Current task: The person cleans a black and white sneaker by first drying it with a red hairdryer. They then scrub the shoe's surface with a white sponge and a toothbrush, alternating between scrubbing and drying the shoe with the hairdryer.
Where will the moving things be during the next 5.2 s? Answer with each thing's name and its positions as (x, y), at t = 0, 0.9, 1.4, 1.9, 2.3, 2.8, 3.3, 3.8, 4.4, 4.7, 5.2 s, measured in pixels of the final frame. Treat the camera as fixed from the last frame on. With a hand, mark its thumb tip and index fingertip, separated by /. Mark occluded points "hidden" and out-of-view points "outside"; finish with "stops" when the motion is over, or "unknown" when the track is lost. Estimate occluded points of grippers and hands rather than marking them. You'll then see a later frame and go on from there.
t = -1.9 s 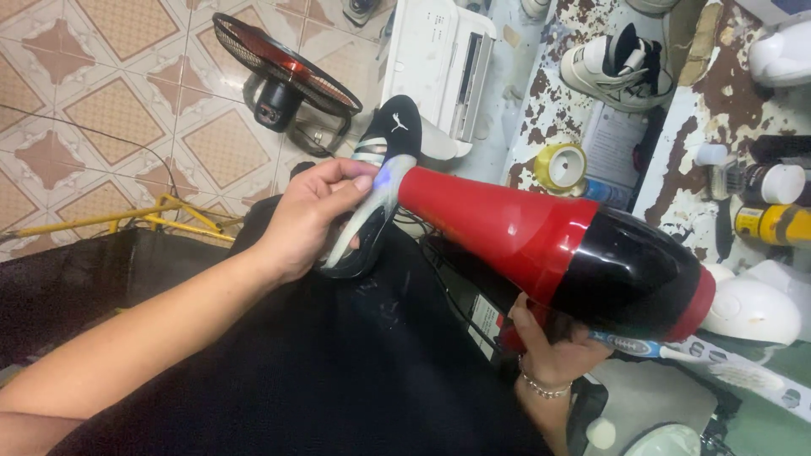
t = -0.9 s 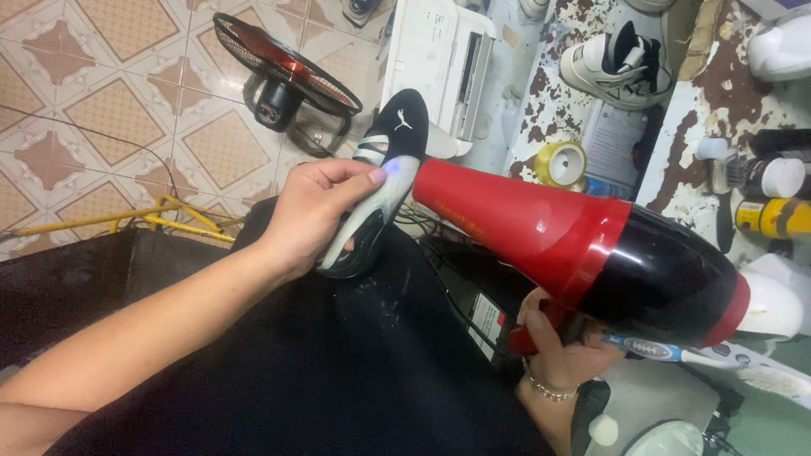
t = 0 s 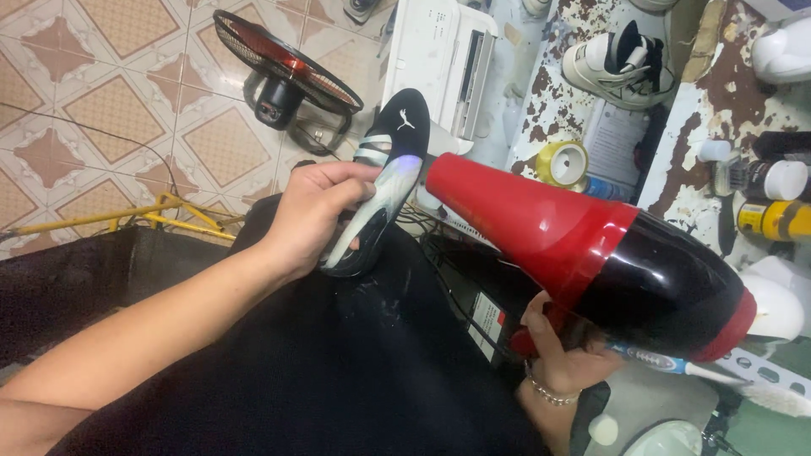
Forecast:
red and black hairdryer: (596, 253) (586, 265) (594, 263) (592, 262) (587, 258) (591, 255) (600, 273) (602, 273) (592, 266) (591, 262) (578, 247)
blue and white toothbrush: (699, 370) (702, 378) (705, 377) (701, 369) (694, 362) (694, 366) (718, 387) (727, 393) (699, 372) (697, 366) (684, 351)
left hand: (369, 185)/(385, 180) (372, 177)/(384, 185) (373, 179)/(387, 187) (378, 208)/(393, 192) (384, 206)/(389, 186) (380, 194)/(390, 188) (372, 175)/(380, 189) (374, 175)/(378, 192) (376, 210)/(387, 196) (380, 213)/(379, 184) (387, 209)/(359, 185)
right hand: (533, 313)/(581, 280) (527, 317)/(606, 282) (531, 316)/(597, 286) (532, 318)/(598, 282) (534, 312)/(582, 282) (528, 314)/(577, 277) (532, 320)/(630, 293) (531, 322)/(626, 289) (527, 318)/(627, 289) (530, 315)/(609, 280) (529, 305)/(597, 273)

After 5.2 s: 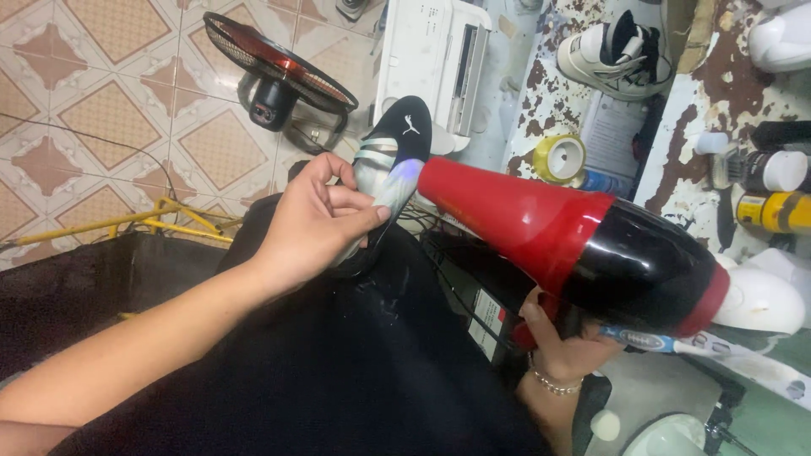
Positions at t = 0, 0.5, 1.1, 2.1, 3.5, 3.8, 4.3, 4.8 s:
black and white sneaker: (389, 184) (387, 178) (391, 178) (368, 149) (383, 139) (382, 139) (379, 138) (385, 152)
red and black hairdryer: (577, 244) (572, 241) (581, 246) (581, 250) (599, 255) (609, 255) stops
blue and white toothbrush: (684, 347) (685, 338) (692, 343) (682, 342) (702, 359) stops
left hand: (383, 211)/(354, 187) (382, 213)/(353, 190) (386, 216)/(357, 194) (362, 224)/(366, 195) (370, 224)/(381, 205) (373, 224)/(382, 203) (367, 221)/(375, 198) (378, 231)/(375, 204)

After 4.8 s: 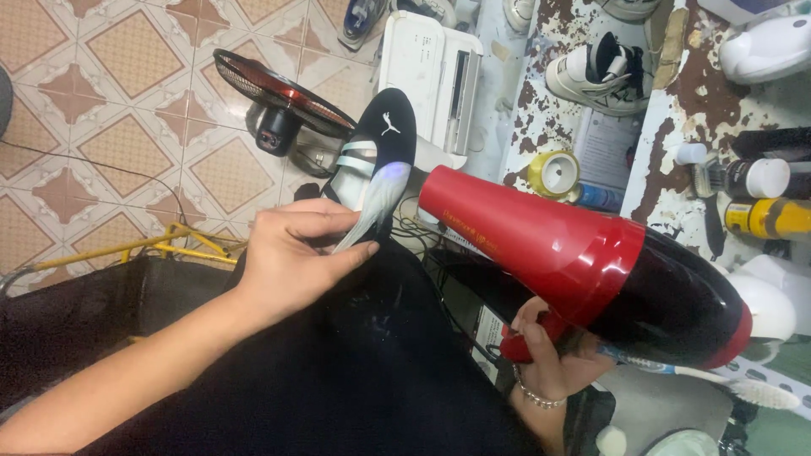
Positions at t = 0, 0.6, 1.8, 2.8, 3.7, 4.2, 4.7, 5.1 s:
black and white sneaker: (375, 174) (377, 176) (372, 209) (331, 165) (330, 184) (340, 189) (345, 196) (346, 195)
red and black hairdryer: (593, 266) (592, 267) (584, 270) (549, 241) (530, 229) (513, 230) stops
blue and white toothbrush: (691, 372) (693, 374) (693, 371) (654, 337) (638, 323) (621, 318) (624, 312) (626, 313)
left hand: (370, 249)/(366, 222) (373, 250)/(370, 226) (362, 221)/(369, 214) (312, 163)/(333, 145) (316, 179)/(335, 165) (325, 189)/(343, 172) (334, 195)/(355, 179) (334, 195)/(354, 177)
right hand: (526, 318)/(586, 281) (519, 321)/(573, 283) (518, 320)/(599, 285) (507, 305)/(564, 266) (495, 294)/(559, 258) (487, 294)/(531, 257) (486, 288)/(522, 254) (487, 291)/(520, 260)

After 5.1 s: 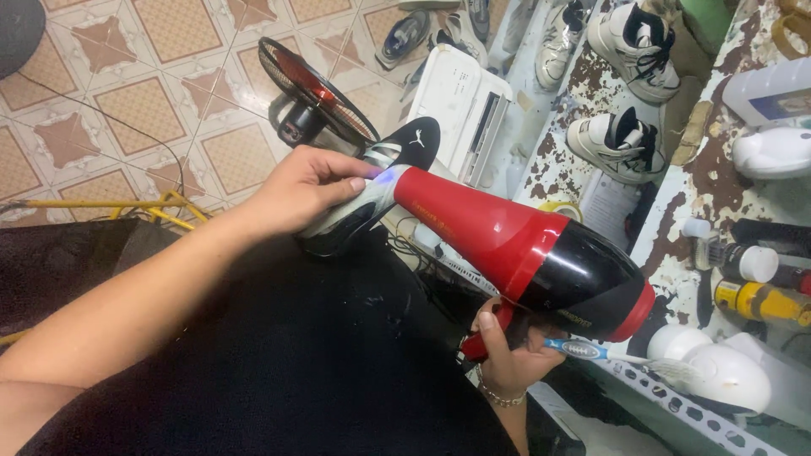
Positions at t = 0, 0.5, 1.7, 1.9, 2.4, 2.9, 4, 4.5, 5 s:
black and white sneaker: (373, 189) (379, 194) (350, 180) (335, 173) (312, 164) (304, 150) (378, 194) (421, 223) (431, 231)
red and black hairdryer: (530, 253) (549, 262) (503, 154) (484, 132) (423, 100) (423, 118) (434, 103) stops
blue and white toothbrush: (618, 356) (635, 366) (505, 199) (490, 162) (427, 136) (426, 146) (520, 147) (550, 230) (565, 257)
left hand: (362, 186)/(384, 173) (367, 195)/(389, 182) (347, 163)/(351, 176) (331, 161)/(334, 175) (300, 162)/(304, 176) (293, 147)/(295, 160) (371, 207)/(378, 199) (418, 240)/(439, 226) (428, 248)/(448, 236)
right hand: (488, 310)/(526, 286) (503, 313)/(536, 297) (477, 200)/(502, 198) (467, 174)/(489, 175) (432, 152)/(436, 146) (427, 170)/(440, 156) (495, 155)/(476, 158) (469, 225)/(498, 224) (464, 232)/(484, 240)

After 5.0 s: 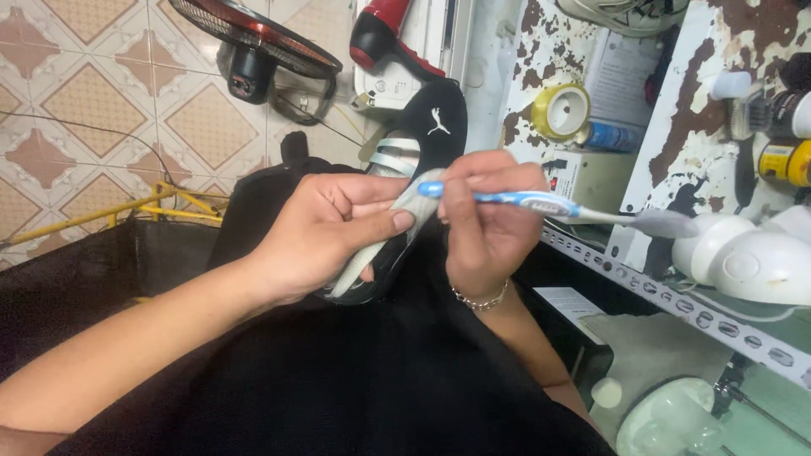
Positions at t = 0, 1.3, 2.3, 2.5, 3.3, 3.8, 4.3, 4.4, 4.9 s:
black and white sneaker: (408, 194) (425, 203) (359, 173) (365, 168) (424, 213) (449, 204) (424, 252) (426, 252) (440, 261)
blue and white toothbrush: (558, 206) (624, 243) outside outside (776, 226) stops
small white scrub brush: (745, 115) (745, 115) (745, 115) (760, 124) outside outside (490, 236) (472, 232) (516, 252)
left hand: (407, 217)/(431, 191) (407, 232)/(430, 210) (346, 160)/(349, 168) (339, 153)/(354, 153) (419, 221)/(432, 212) (436, 230)/(455, 193) (429, 267)/(458, 241) (429, 270)/(459, 246) (432, 278)/(467, 252)
right hand: (444, 186)/(468, 190) (526, 191)/(555, 194) (645, 165)/(731, 138) (673, 178)/(773, 151) (712, 100)/(750, 97) outside (474, 249)/(503, 215) (453, 248)/(478, 214) (502, 268)/(531, 241)

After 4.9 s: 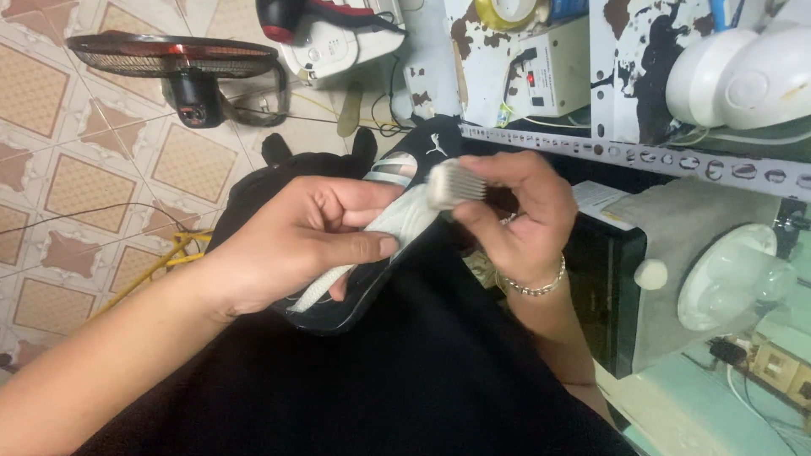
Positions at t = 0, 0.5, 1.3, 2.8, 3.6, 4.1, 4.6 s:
black and white sneaker: (393, 225) (390, 229) (385, 241) stops
small white scrub brush: (456, 185) (419, 227) (406, 232) (445, 188) (423, 234) (449, 184) (422, 201)
left hand: (388, 247)/(422, 205) (391, 254)/(426, 217) (389, 268)/(426, 233) (391, 270)/(428, 231) (389, 260)/(423, 220) (386, 265)/(421, 224) (391, 268)/(426, 232)
right hand: (456, 206)/(478, 165) (433, 233)/(455, 202) (418, 231)/(436, 201) (455, 212)/(470, 182) (429, 226)/(447, 192) (443, 213)/(462, 187) (422, 220)/(443, 189)

